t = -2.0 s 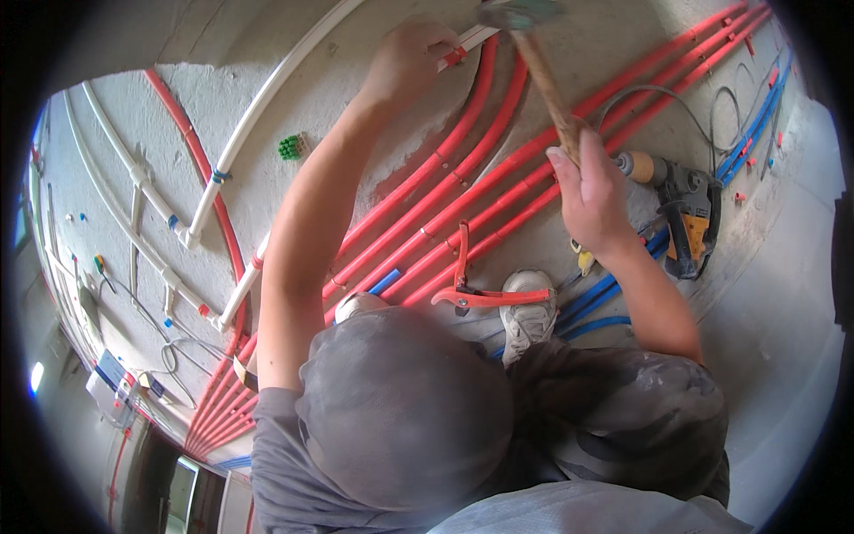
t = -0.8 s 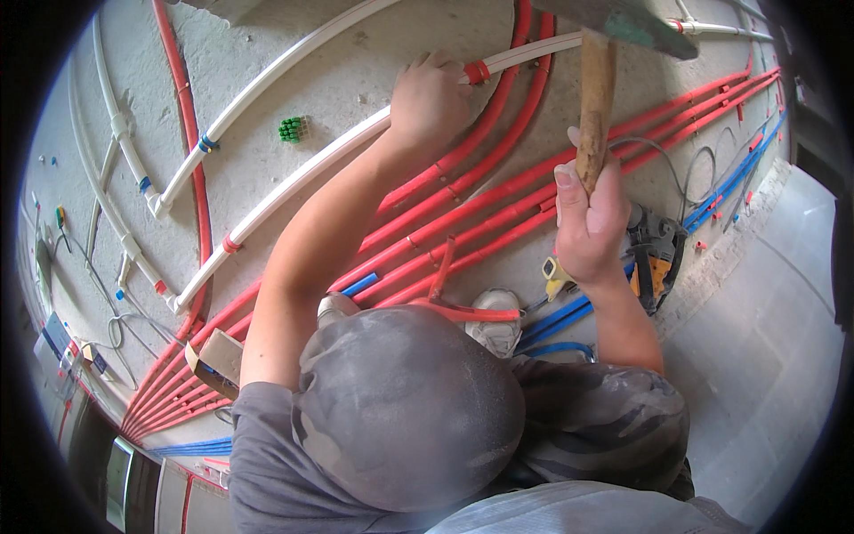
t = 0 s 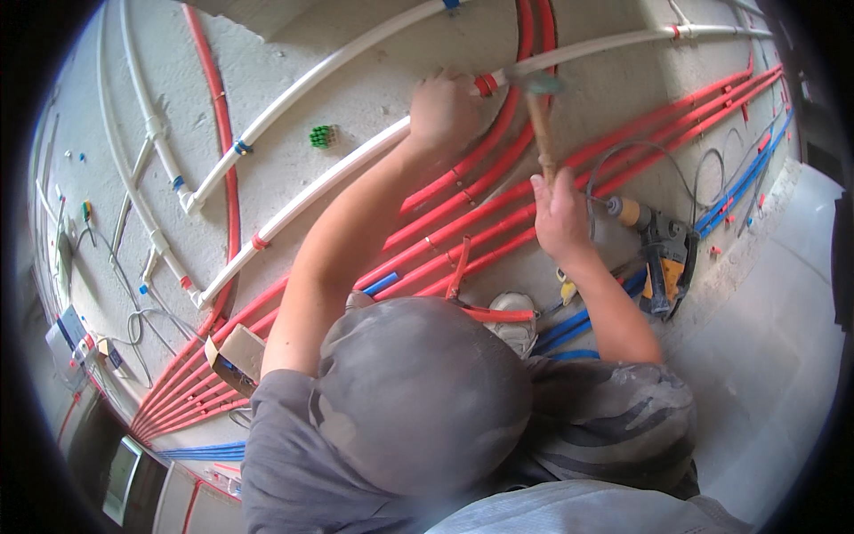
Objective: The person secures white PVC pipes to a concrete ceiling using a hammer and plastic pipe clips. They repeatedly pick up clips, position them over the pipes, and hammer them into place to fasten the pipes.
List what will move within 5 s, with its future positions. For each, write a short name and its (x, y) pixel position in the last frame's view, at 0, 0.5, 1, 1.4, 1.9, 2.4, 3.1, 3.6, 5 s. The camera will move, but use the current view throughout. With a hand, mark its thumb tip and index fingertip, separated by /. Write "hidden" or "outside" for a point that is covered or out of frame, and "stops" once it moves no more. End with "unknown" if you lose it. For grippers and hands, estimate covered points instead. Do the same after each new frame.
wooden-handled hammer: (540, 129) (549, 126) (470, 168) (503, 110) (519, 14) (506, 29) (514, 20) (508, 25) (539, 1)
cardboard box of pipe clips: (236, 358) (236, 358) (254, 358) (219, 350) stops
left hand: (490, 95)/(471, 92) (253, 324)/(246, 314) (238, 362)/(242, 363) (212, 328)/(213, 315) (399, 30)/(400, 27) (432, 17)/(440, 9) (433, 3)/outside (432, 3)/outside (430, 9)/outside
right hand: (530, 177)/(543, 174) (540, 172)/(543, 157) (492, 216)/(493, 196) (513, 155)/(517, 158) (513, 37)/(518, 42) (503, 47)/(507, 57) (519, 59)/(524, 51) (517, 77)/(520, 55) (526, 48)/(537, 26)

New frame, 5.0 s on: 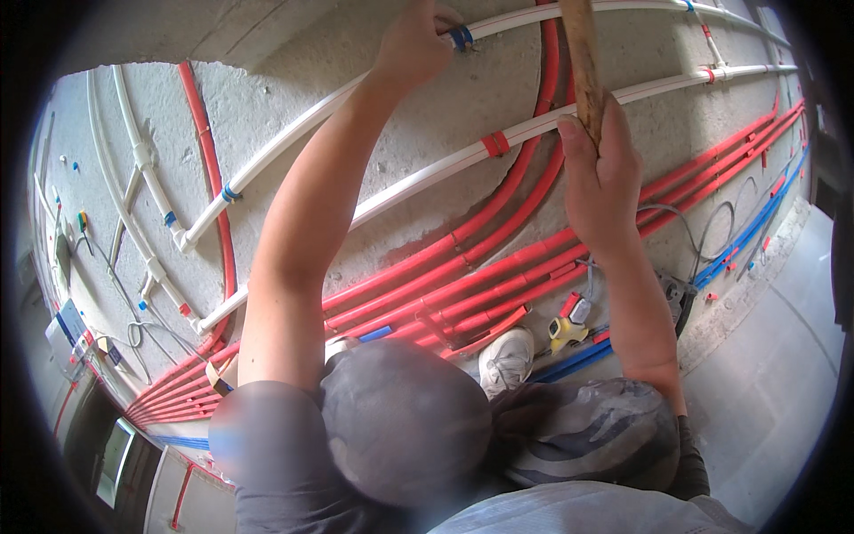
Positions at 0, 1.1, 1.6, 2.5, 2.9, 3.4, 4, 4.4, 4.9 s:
wooden-handled hammer: (582, 56) (544, 51) (521, 87) (516, 208) (570, 267) (713, 433) (795, 332) (832, 223) (777, 119)
cardboard box of pipe clips: (223, 376) (223, 376) (223, 376) (244, 370) (237, 357) (221, 361) (729, 94) (751, 106) (707, 185)
left hand: (445, 34)/outside (446, 31)/outside (445, 37)/outside (256, 386)/(240, 374) (261, 399)/(258, 386) (226, 470)/(224, 449) (752, 120)/(740, 103) (781, 161)/(762, 132) (716, 234)/(709, 230)
right hand: (556, 120)/(573, 86) (534, 113)/(545, 92) (527, 142)/(530, 122) (524, 232)/(525, 209) (563, 299)/(573, 294) (685, 456)/(681, 455) (785, 355)/(782, 358) (831, 247)/(826, 238) (785, 129)/(775, 115)

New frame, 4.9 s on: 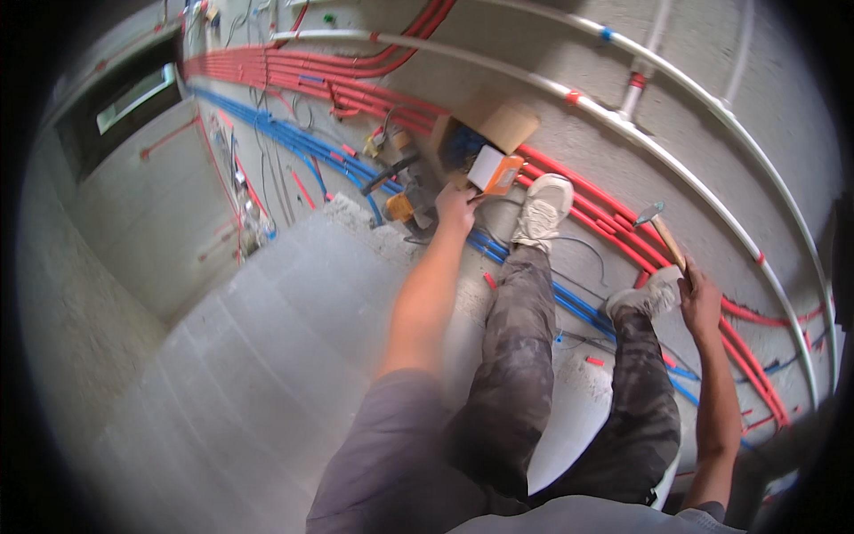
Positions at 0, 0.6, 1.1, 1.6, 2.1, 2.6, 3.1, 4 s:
wooden-handled hammer: (671, 246) (614, 204) stops
cardboard box of pipe clips: (482, 144) (466, 127) stops
bunch of green wall plugs: (330, 19) (330, 19) (364, 16) (437, 18) (620, 73) (707, 249) (675, 223) (676, 225)
left hand: (472, 187)/(468, 177) (363, 77)/(354, 77) outside/(329, 0) (359, 13)/(349, 10) (630, 96)/(661, 78) (712, 238)/(713, 216) (669, 219)/(673, 208) (611, 212)/(620, 207)
right hand: (684, 282)/(689, 257) (550, 136)/(537, 110) (496, 75)/(487, 50) (483, 73)/(472, 49) (656, 80)/(635, 71) (711, 246)/(711, 237) (678, 222)/(675, 209) (685, 220)/(690, 212)

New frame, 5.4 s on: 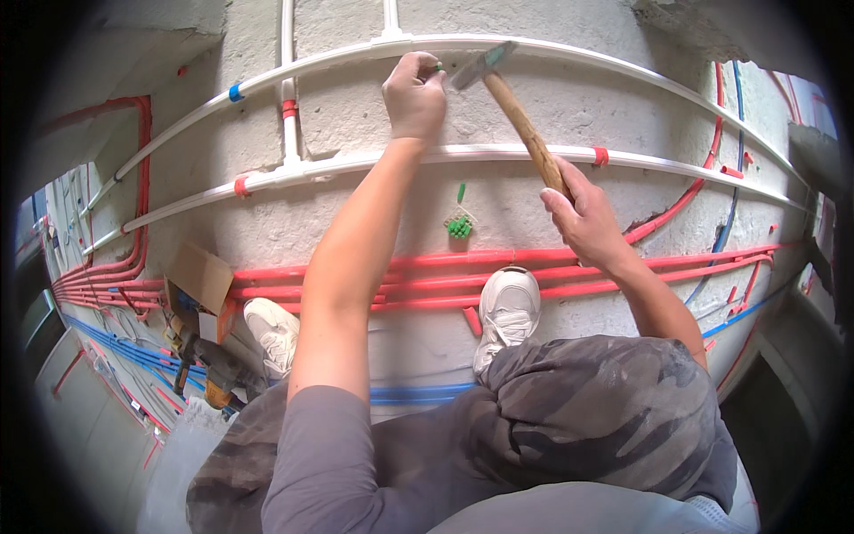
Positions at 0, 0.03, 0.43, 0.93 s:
wooden-handled hammer: (523, 127) (526, 119) (526, 95) (523, 93)
single green wall plug: (438, 67) (443, 71) (455, 61) (460, 64)
left hand: (439, 75)/(436, 66) (443, 72)/(440, 64) (454, 63)/(451, 55) (411, 60)/(410, 41)
right hand: (548, 197)/(545, 166) (549, 190)/(550, 157) (540, 168)/(546, 138) (530, 169)/(541, 153)

